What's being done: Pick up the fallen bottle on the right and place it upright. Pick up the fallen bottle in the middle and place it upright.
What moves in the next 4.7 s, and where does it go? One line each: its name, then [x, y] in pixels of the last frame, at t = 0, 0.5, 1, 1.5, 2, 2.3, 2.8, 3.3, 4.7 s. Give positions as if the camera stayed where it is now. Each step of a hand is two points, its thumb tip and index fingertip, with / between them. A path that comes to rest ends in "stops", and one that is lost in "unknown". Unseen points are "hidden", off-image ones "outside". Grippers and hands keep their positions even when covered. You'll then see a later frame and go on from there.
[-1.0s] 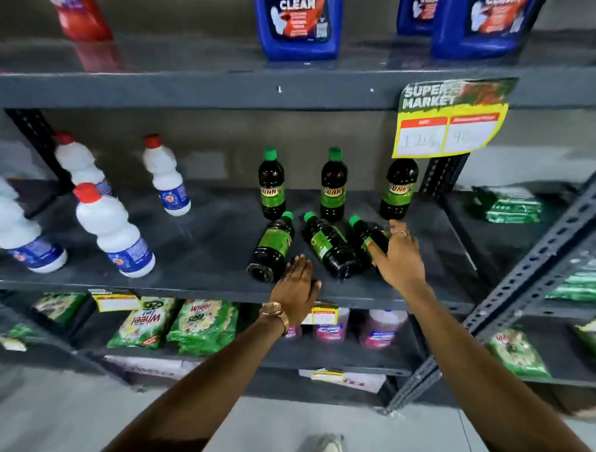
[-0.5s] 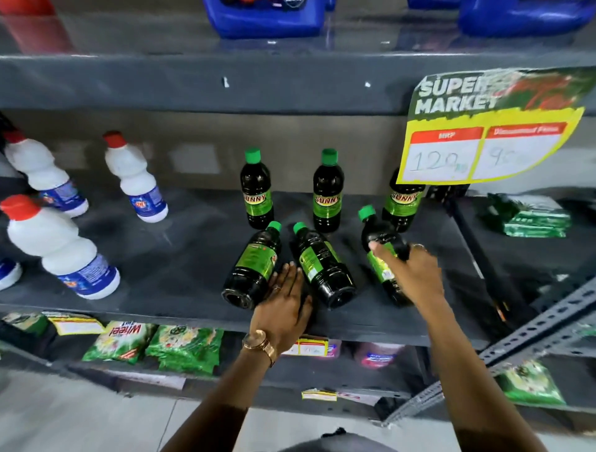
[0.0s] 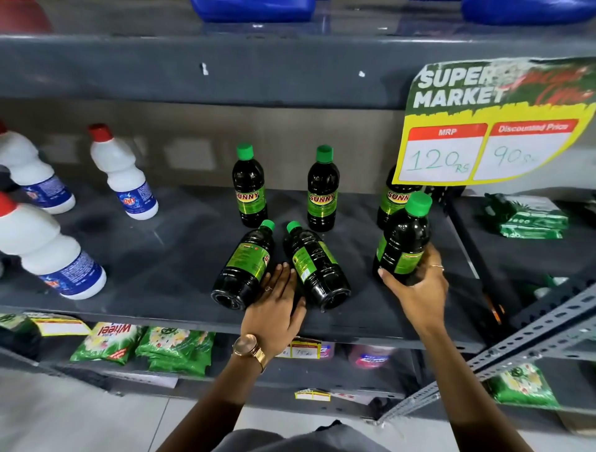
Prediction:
dark Sunny bottle with green cap: [403, 240] [409, 237] [412, 240] [432, 286] [432, 292] stops
dark Sunny bottle with green cap: [316, 266] [316, 266] [316, 266] [316, 266] [316, 266] [316, 266] [311, 263] [327, 243] [326, 238]
left hand: [302, 299]/[291, 272] [302, 298]/[292, 271] [304, 298]/[293, 271] [303, 299]/[291, 275] [303, 298]/[292, 273] [288, 324]/[293, 299] [207, 269]/[198, 243] stops
right hand: [380, 273]/[415, 241] [368, 261]/[416, 249] [375, 271]/[414, 250] [392, 329]/[425, 300] [392, 338]/[435, 300] [362, 373]/[392, 346] [289, 274]/[321, 266] [287, 262]/[342, 243] [298, 280]/[324, 252]

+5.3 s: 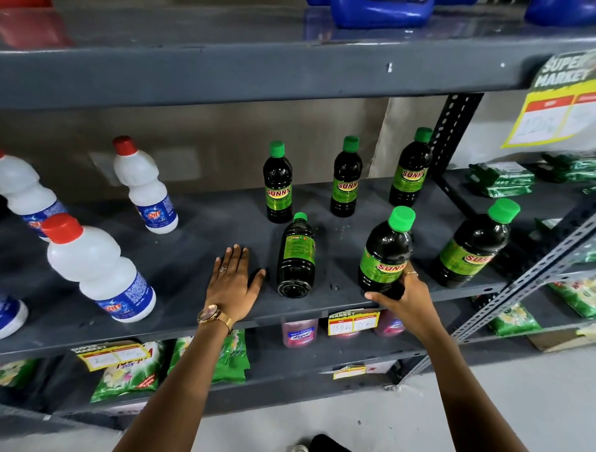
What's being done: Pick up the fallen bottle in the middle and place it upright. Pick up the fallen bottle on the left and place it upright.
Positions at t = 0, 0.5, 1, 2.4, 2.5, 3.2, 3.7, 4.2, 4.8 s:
dark Sunny bottle with green cap: [297, 255] [297, 255] [293, 256] [287, 222] [288, 225] [298, 264] stops
left hand: [260, 271]/[242, 247] [260, 271]/[242, 247] [260, 273]/[243, 248] [260, 271]/[244, 246] [260, 271]/[244, 247] [296, 324]/[283, 275] [387, 333]/[359, 295] [398, 299]/[369, 269] [348, 302]/[282, 282]
right hand: [365, 296]/[383, 268] [367, 308]/[399, 291] [271, 249]/[296, 257] [273, 263]/[290, 236] [274, 269]/[290, 240] [289, 316]/[302, 272] [438, 294]/[472, 282] [445, 293]/[462, 254] [443, 289]/[459, 256]

